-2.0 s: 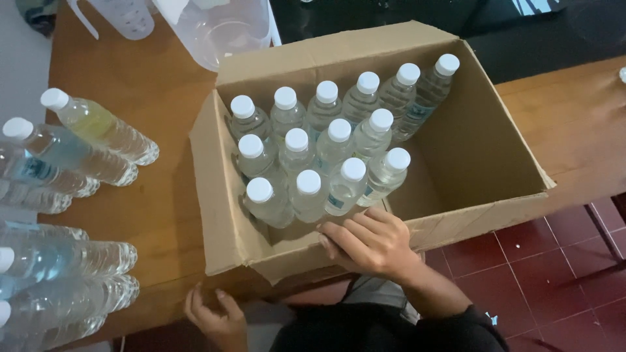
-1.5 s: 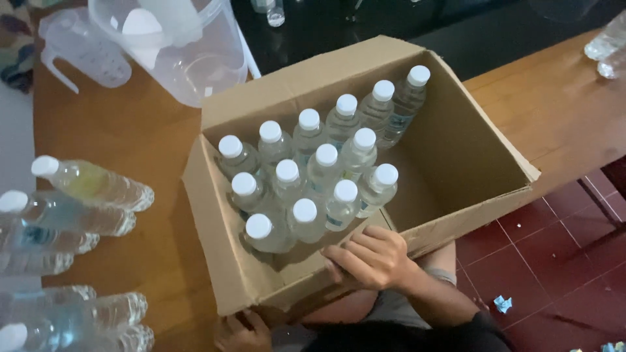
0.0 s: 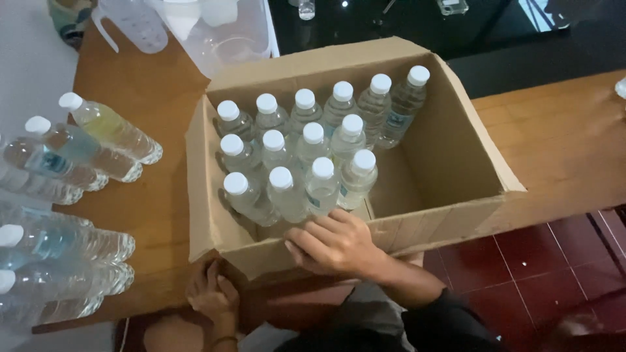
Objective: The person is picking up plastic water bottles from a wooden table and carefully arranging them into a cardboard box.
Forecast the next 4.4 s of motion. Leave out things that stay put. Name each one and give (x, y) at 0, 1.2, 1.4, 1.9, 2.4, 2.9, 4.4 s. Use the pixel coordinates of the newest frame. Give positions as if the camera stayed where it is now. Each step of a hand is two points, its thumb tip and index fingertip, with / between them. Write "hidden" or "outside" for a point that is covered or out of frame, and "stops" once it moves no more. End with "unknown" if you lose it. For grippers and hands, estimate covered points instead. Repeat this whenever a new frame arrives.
clear water bottle with white cap and blue label: (41, 310) (41, 310) (41, 310) (41, 310) (26, 304) (36, 293) (243, 274)
left hand: (218, 274)/(216, 259) (219, 274)/(220, 262) (203, 278)/(198, 266) (94, 309)/(57, 317) (12, 314)/outside (45, 295)/outside (146, 327)/(173, 264)
right hand: (287, 237)/(295, 236) (289, 232)/(294, 225) (294, 227)/(298, 229) (308, 224)/(308, 220) (315, 226)/(322, 213) (320, 215)/(323, 208) outside/(264, 281)

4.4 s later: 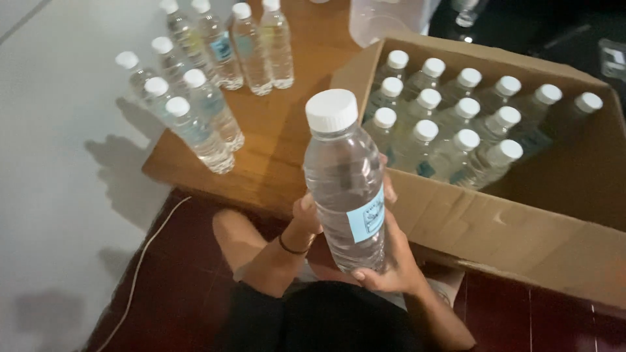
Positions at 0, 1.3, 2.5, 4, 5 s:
clear water bottle with white cap and blue label: (349, 191) (468, 112) (441, 142) (440, 145) (436, 192)
left hand: (303, 171)/(332, 140) (472, 95)/(490, 66) (448, 116)/(452, 74) (460, 142)/(455, 91) (447, 205)/(449, 141)
right hand: (355, 271)/(370, 201) (528, 96)/(543, 46) (485, 125)/(496, 86) (463, 136)/(500, 89) (475, 206)/(511, 148)

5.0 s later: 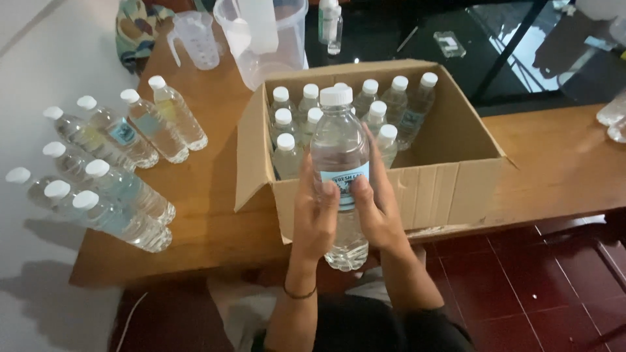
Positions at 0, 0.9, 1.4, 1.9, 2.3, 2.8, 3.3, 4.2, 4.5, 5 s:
clear water bottle with white cap and blue label: (341, 181) (329, 185) (327, 189) (324, 191) (333, 197) (339, 191) (295, 177) (298, 169) (299, 194) (305, 163)
left hand: (333, 183)/(322, 136) (312, 191)/(308, 146) (301, 201)/(301, 150) (334, 215)/(315, 162) (357, 219)/(329, 174) (369, 208)/(314, 158) (323, 184)/(290, 145) (334, 204)/(284, 139) (333, 230)/(321, 162) (342, 192)/(293, 135)
right hand: (356, 176)/(364, 125) (357, 174)/(346, 133) (353, 190)/(343, 138) (350, 172)/(336, 137) (303, 147)/(301, 150) (309, 138)/(301, 137) (322, 201)/(319, 145) (302, 242)/(310, 192) (318, 275)/(300, 221) (293, 242)/(314, 191)

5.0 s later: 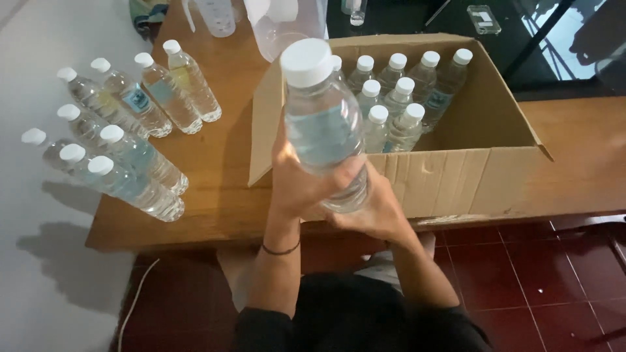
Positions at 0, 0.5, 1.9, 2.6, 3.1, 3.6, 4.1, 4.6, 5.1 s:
clear water bottle with white cap and blue label: (326, 135) (333, 140) (344, 148) (377, 136) (441, 91) (486, 60) (465, 96) (456, 104) (450, 112)
left hand: (362, 168)/(315, 104) (346, 201)/(349, 94) (329, 143)/(317, 96) (337, 121)/(357, 91) (346, 95)/(351, 58) (316, 183)/(317, 156) stops
right hand: (307, 217)/(332, 166) (326, 242)/(318, 184) (351, 159)/(356, 101) (396, 70)/(359, 53) unknown

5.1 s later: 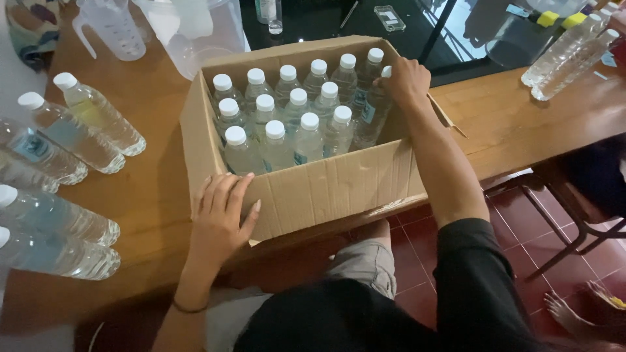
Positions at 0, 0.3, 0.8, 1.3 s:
left hand: (259, 203)/(251, 178) (258, 204)/(250, 178) (256, 202)/(250, 183) (247, 205)/(247, 191)
right hand: (375, 80)/(391, 68) (380, 83)/(390, 69) (387, 63)/(398, 63) (521, 170)/(523, 168)

